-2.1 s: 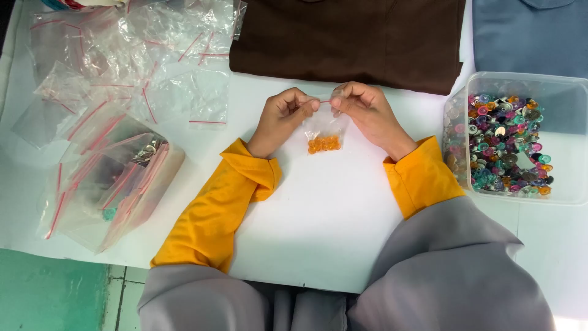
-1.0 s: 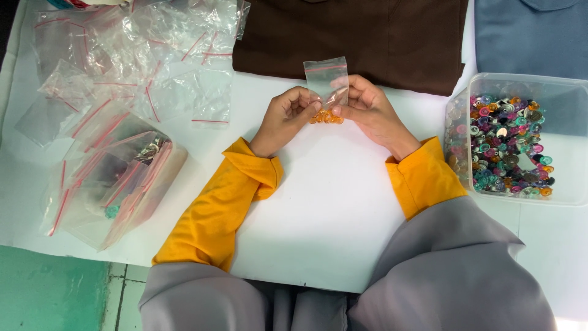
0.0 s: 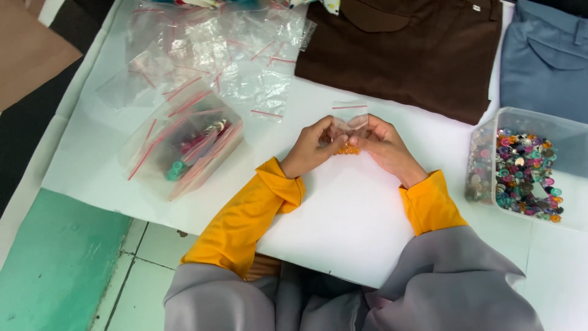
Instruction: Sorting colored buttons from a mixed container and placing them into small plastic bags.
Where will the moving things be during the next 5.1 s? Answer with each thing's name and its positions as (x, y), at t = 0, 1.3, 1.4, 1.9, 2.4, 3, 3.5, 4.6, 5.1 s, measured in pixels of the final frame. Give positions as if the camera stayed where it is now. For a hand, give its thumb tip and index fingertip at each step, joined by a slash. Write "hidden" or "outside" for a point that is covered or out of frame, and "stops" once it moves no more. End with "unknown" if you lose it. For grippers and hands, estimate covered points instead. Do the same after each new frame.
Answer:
small zip bag of orange buttons: (348, 129) (169, 166) (174, 165) (175, 178) (175, 177) (180, 176) (180, 176) hidden hidden
left hand: (343, 139)/(340, 137) (147, 188)/(137, 179) (150, 187)/(142, 177) (147, 195)/(142, 185) (148, 200)/(144, 195) (259, 187)/(258, 172) (307, 165)/(308, 155) (486, 180)/(511, 145) (500, 160)/(507, 153)
right hand: (347, 142)/(348, 130) (156, 166)/(149, 163) (166, 166)/(158, 162) (167, 176)/(171, 175) (167, 170)/(164, 173) (261, 164)/(259, 156) (317, 160)/(316, 144) (500, 196)/(531, 144) (526, 185)/(530, 165)

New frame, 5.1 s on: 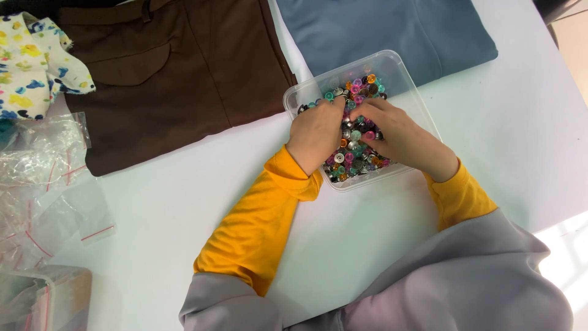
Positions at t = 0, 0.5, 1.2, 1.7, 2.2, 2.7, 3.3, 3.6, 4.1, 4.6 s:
left hand: (333, 124)/(334, 114) (346, 97)/(349, 83) (358, 102)/(353, 94) (345, 128)/(352, 109) (338, 125)/(338, 120) (347, 135)/(347, 127) (328, 116)/(333, 105) (337, 126)/(348, 126) (344, 139)/(346, 136) (350, 136)/(347, 125)
right hand: (361, 139)/(351, 119) (366, 112)/(361, 100) (375, 101)/(366, 94) (362, 140)/(353, 118) (364, 135)/(357, 123) (362, 136)/(360, 123) (379, 113)/(366, 106) (373, 118)/(364, 107) (366, 123)/(362, 115) (362, 124)/(365, 114)

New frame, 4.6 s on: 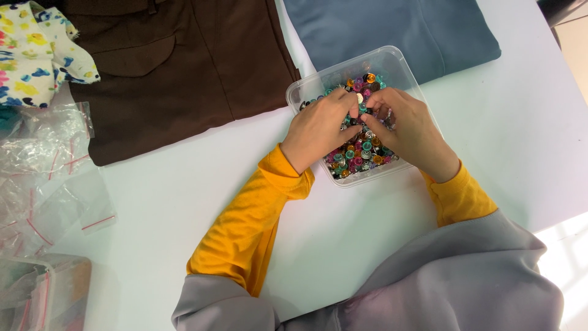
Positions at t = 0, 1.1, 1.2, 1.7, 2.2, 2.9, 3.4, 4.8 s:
black button: hidden (244, 164) (247, 157) (250, 151) stops
left hand: (354, 129)/(351, 118) (223, 169)/(223, 159) (223, 169)/(220, 159) (221, 168)/(220, 160) (221, 168)/(222, 158) (234, 179)/(231, 168) (345, 146)/(343, 93) (338, 115)/(345, 96)
right hand: (366, 118)/(369, 108) (236, 171)/(240, 163) (239, 164)/(247, 157) (240, 160)/(248, 151) (250, 157)/(247, 151) (253, 226)/(244, 229) (364, 152)/(353, 107) (362, 145)/(362, 133)

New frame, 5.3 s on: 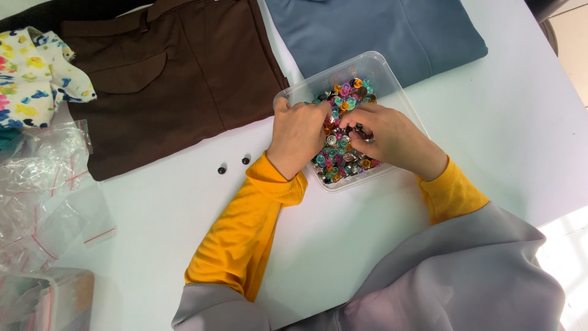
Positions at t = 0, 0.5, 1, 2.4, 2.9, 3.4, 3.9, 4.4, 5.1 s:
black button: hidden hidden hidden (176, 189) (223, 169) stops
black button: hidden hidden (289, 181) (201, 177) (246, 159) stops
left hand: (316, 128)/(324, 121) (337, 119)/(343, 105) (236, 159)/(239, 154) (168, 202)/(159, 186) (186, 212)/(186, 198) (335, 147)/(325, 120) (327, 116)/(327, 116) (326, 97)/(331, 88) (328, 127)/(332, 117)
right hand: (350, 137)/(348, 129) (351, 115)/(344, 110) (279, 191)/(274, 191) (190, 193)/(182, 186) (261, 166)/(261, 167) (349, 169)/(336, 119) (350, 133)/(346, 118) (365, 110)/(351, 107) (348, 134)/(339, 117)

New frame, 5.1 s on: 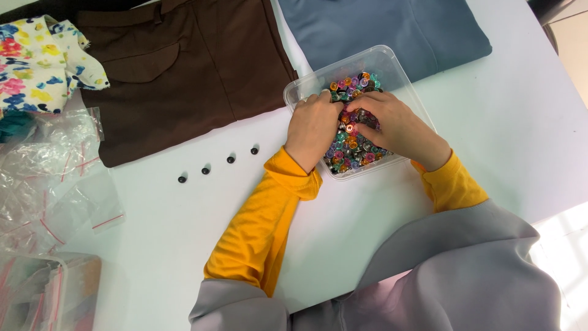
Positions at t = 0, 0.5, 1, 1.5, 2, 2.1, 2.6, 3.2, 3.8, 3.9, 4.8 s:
black button: hidden hidden (341, 81) (341, 88) (339, 98) (340, 98) (337, 102) (333, 107) (323, 97) (315, 99) (233, 176)
left hand: (334, 121)/(338, 111) (340, 91)/(337, 100) (337, 87)/(341, 77) (338, 93)/(342, 80) (337, 103)/(341, 92) (338, 103)/(342, 93) (329, 117)/(334, 112) (331, 114)/(334, 106) (326, 103)/(322, 101) (318, 105)/(315, 103) (225, 184)/(225, 176)
right hand: (355, 127)/(346, 110) (356, 113)/(354, 109) (347, 124)/(329, 117) (353, 133)/(347, 120) (358, 109)/(357, 106) (360, 105)/(359, 101) (348, 127)/(344, 123) (352, 134)/(354, 130) (349, 108)/(341, 98) (351, 101)/(342, 97) (247, 167)/(243, 166)

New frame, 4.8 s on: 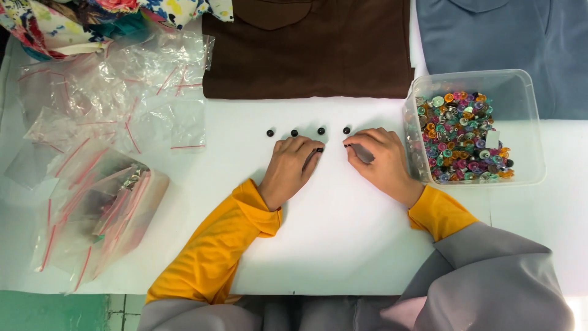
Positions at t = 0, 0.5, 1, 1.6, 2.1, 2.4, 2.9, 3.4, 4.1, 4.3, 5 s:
left hand: (318, 154)/(322, 147) (317, 149)/(323, 142) (319, 150)/(320, 139) (342, 170)/(344, 157) (432, 152)/(440, 138) (427, 125)/(435, 116) (455, 113)/(462, 105) (468, 118)/(492, 84) (420, 133)/(425, 139) (419, 129)/(422, 137) (461, 115)/(470, 117)
right hand: (348, 146)/(346, 142) (350, 147)/(348, 137) (348, 147)/(355, 139) (368, 180)/(364, 177) (474, 168)/(476, 139) (451, 150)/(452, 126) (492, 116)/(492, 100) (501, 118)/(497, 101) (468, 156)/(467, 145) (471, 150)/(469, 142) (490, 131)/(488, 127)

